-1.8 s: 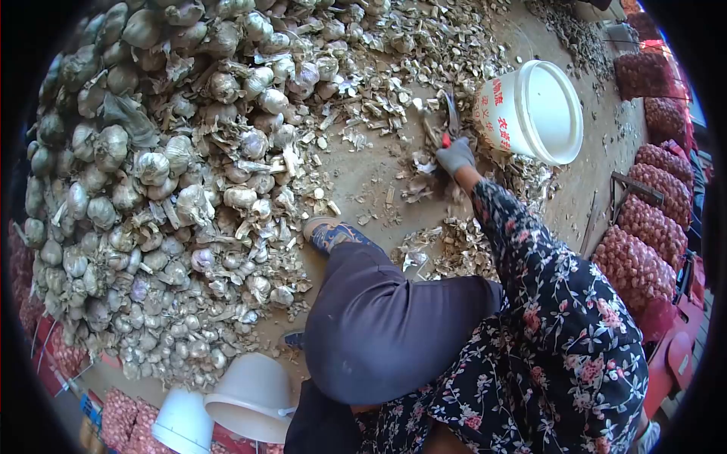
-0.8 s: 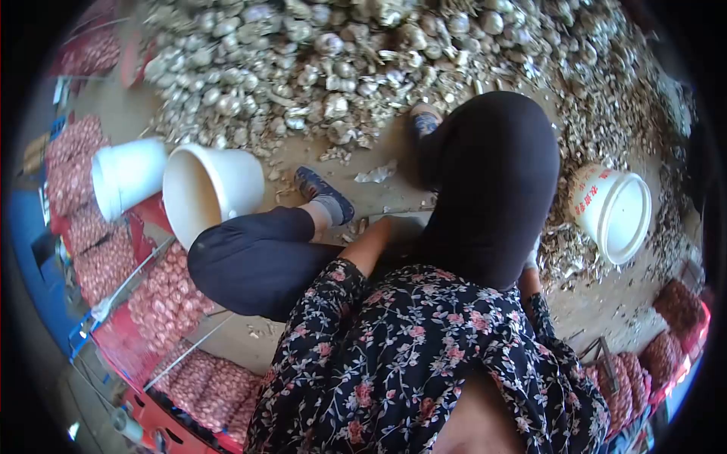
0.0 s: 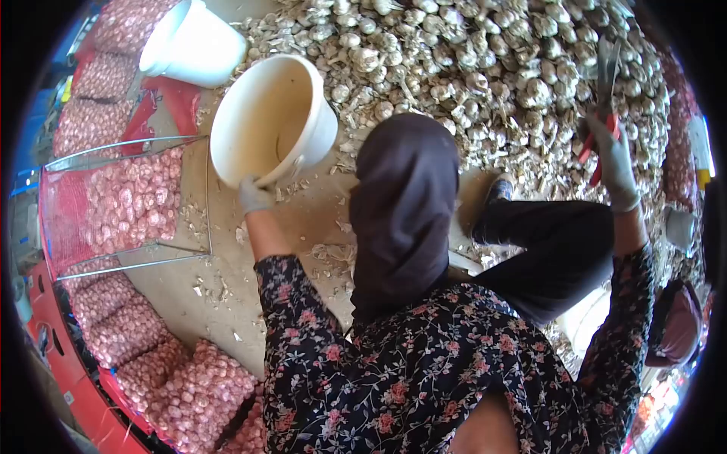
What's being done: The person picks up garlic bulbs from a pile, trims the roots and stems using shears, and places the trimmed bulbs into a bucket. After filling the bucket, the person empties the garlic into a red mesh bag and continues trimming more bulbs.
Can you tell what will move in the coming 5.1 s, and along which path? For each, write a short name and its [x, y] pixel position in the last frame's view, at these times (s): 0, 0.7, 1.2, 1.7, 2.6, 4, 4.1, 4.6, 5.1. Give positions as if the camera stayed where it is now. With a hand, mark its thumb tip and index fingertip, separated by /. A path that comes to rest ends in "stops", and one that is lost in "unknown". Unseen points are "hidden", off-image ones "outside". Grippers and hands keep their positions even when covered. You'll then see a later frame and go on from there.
red-handled shears: [605, 111] [539, 146] [453, 189] [448, 188] [378, 146] [388, 140] [388, 140] [396, 143] [426, 163]
cream plastic bucket with handle: [273, 123] [242, 118] [243, 121] stops
garlic bulb: hidden hidden [308, 96] [306, 97] [339, 125] [348, 132] [349, 133] [350, 140] [214, 120]
left hand: [260, 178]/[257, 175] [236, 168]/[232, 168] [255, 163]/[257, 160] [317, 104]/[295, 111] [349, 121]/[337, 124] [370, 130]/[350, 106] [370, 129]/[349, 105] [369, 131]/[355, 113] [242, 105]/[229, 101]
right hand: [591, 118]/[587, 123] [527, 155]/[528, 159] [443, 199]/[442, 203] [437, 198]/[439, 199] [376, 150]/[387, 147] [393, 156]/[402, 136] [390, 155]/[400, 138] [398, 157]/[410, 145] [418, 172]/[427, 177]

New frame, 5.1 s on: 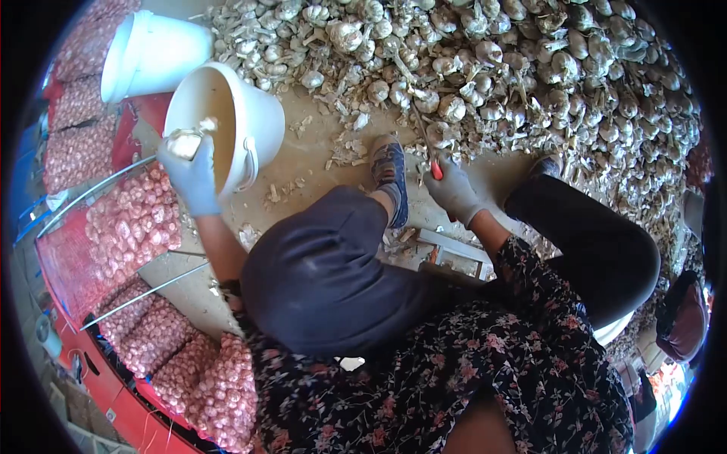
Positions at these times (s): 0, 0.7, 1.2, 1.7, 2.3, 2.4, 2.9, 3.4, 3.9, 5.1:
red-handled shears: [432, 159] [447, 117] [386, 85] [393, 95] [399, 105] [406, 109] [390, 88] [399, 121] [404, 145] [399, 117]
garlic bulb: [185, 144] [247, 109] [247, 109] hidden hidden hidden hidden hidden hidden hidden
large garlic bulb: [345, 35] [318, 71] [299, 118] [328, 97] [353, 81] [348, 80] [362, 112] [342, 121] [352, 140] hidden
garlic bulb: [311, 79] [311, 79] [311, 79] [311, 79] [311, 79] [311, 79] [311, 79] [311, 79] [311, 79] [332, 95]
left hand: [202, 136]/[188, 132] [329, 66]/[326, 64] [316, 113]/[298, 124] [322, 132]/[333, 132] [366, 85]/[351, 72] [359, 85]/[347, 73] [386, 123]/[356, 94] [356, 127]/[337, 106] [359, 146]/[355, 127] [344, 99]/[326, 84]
right hand: [423, 171]/[434, 173] [440, 136]/[442, 136] [455, 190]/[460, 192] [436, 176]/[438, 181] [388, 120]/[403, 110] [393, 125]/[404, 125] [380, 93]/[378, 107] [418, 137]/[413, 106] [414, 159]/[420, 141] [408, 136]/[412, 113]

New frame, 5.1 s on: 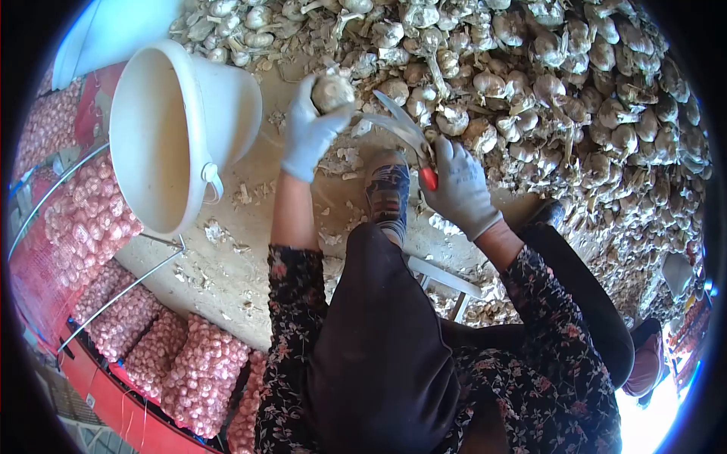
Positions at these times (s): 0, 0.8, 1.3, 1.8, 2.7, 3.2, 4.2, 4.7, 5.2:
red-handled shears: [420, 145] [424, 192] [415, 190] [435, 184] hidden hidden [468, 211] [439, 235] hidden
garlic bulb: [333, 93] [342, 129] [348, 148] [182, 179] hidden hidden hidden hidden hidden
garlic bulb: [393, 92] [393, 92] [393, 92] [393, 92] hidden hidden [392, 201] [365, 257] hidden
left hand: [351, 107]/[328, 77] [331, 136]/[344, 111] [325, 140]/[349, 133] [208, 150]/[191, 138] [302, 236]/[310, 242] [312, 286]/[311, 280] [416, 206]/[380, 141] [394, 243]/[352, 179] [398, 247]/[325, 186]
right hand: [427, 175]/[439, 144] [410, 214]/[418, 197] [401, 212]/[413, 183] [417, 201]/[422, 206] [428, 242]/[429, 235] [440, 256]/[441, 260] [467, 242]/[493, 206] [433, 268]/[463, 235] unknown

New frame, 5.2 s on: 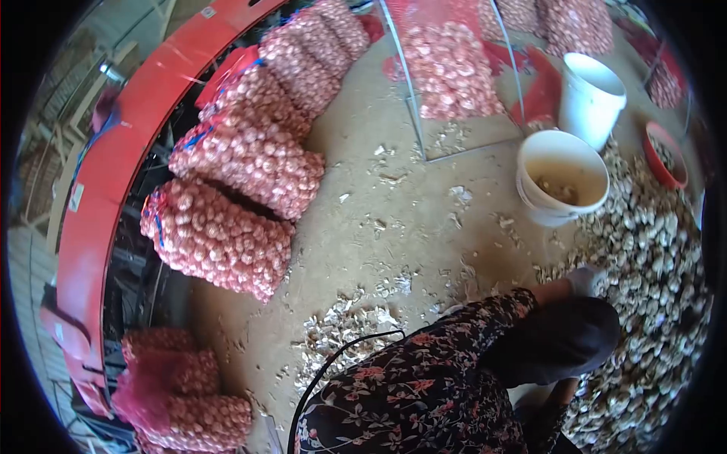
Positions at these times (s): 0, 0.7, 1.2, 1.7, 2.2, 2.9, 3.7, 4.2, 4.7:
red-handled shears: hidden hidden hidden hidden hidden hidden [631, 348] [615, 339] [598, 329]
left hand: [599, 305]/[604, 273] [596, 303]/[590, 288] [595, 304]/[591, 281] [594, 304]/[588, 280] [578, 294]/[579, 286] [581, 296]/[577, 293] [556, 290]/[555, 286] [601, 288]/[609, 267] [600, 301]/[614, 282]

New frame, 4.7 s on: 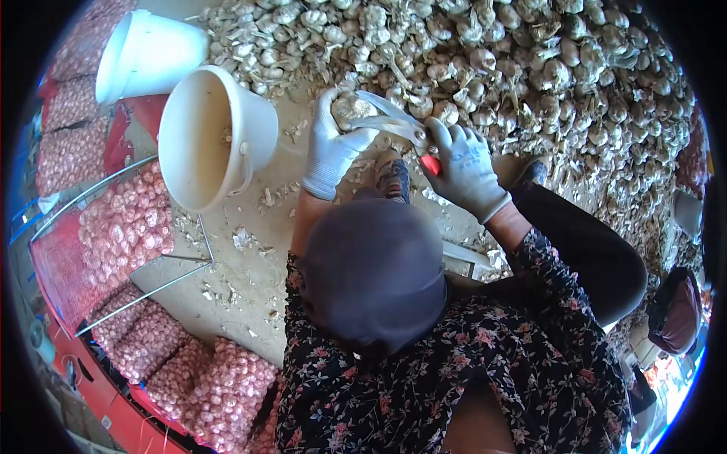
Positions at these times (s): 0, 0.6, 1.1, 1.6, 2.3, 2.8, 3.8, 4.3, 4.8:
red-handled shears: [417, 136] [440, 162] [460, 177] [430, 160] [443, 164] [435, 180] [410, 178] [415, 178] [461, 183]
garlic bulb: [352, 110] [318, 131] hidden hidden hidden hidden hidden hidden hidden
garlic bulb: hidden [400, 101] [394, 98] [381, 126] [380, 134] [377, 143] [365, 141] [375, 154] hidden
left hand: [368, 128]/[344, 91] [330, 133]/[307, 113] [393, 108]/[380, 96] [389, 132]/[378, 114] [393, 155]/[382, 112] [393, 165]/[376, 118] [382, 157]/[361, 122] [388, 166]/[369, 133] [411, 101]/[412, 86]
right hand: [424, 161]/[434, 123] [438, 178]/[446, 170] [447, 195]/[450, 197] [432, 179]/[445, 167] [447, 191]/[459, 164] [438, 202]/[449, 172] [409, 201]/[423, 184] [421, 194]/[433, 188] [453, 193]/[460, 198]

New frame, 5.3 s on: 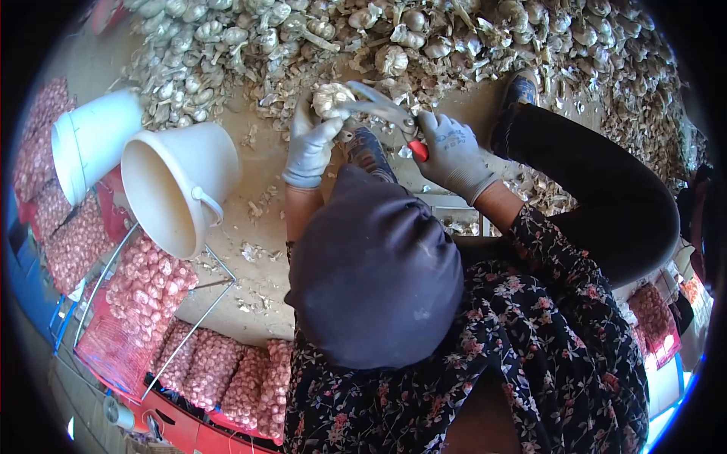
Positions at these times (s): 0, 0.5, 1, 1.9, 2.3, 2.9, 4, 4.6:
red-handled shears: [406, 123] [398, 146] [427, 146] [439, 140] [424, 121] [426, 136] [395, 143] [435, 116]
garlic bulb: [332, 101] [332, 125] [324, 121] [170, 182] hidden hidden hidden hidden
garlic bulb: [392, 90] [392, 90] [392, 90] [392, 90] [387, 94] [352, 110] [335, 124] hidden
left hand: [339, 120]/[329, 88] [354, 143]/[320, 100] [343, 133]/[323, 101] [191, 170]/[167, 174] [396, 110]/[371, 83] [367, 129]/[348, 84] [360, 136]/[321, 100] [284, 95]/[277, 84]
right hand: [415, 143]/[425, 126] [410, 167]/[419, 145] [426, 167]/[437, 158] [431, 160]/[441, 162] [425, 136]/[441, 132] [432, 157]/[442, 142] [399, 162]/[413, 146] [423, 134]/[429, 140]

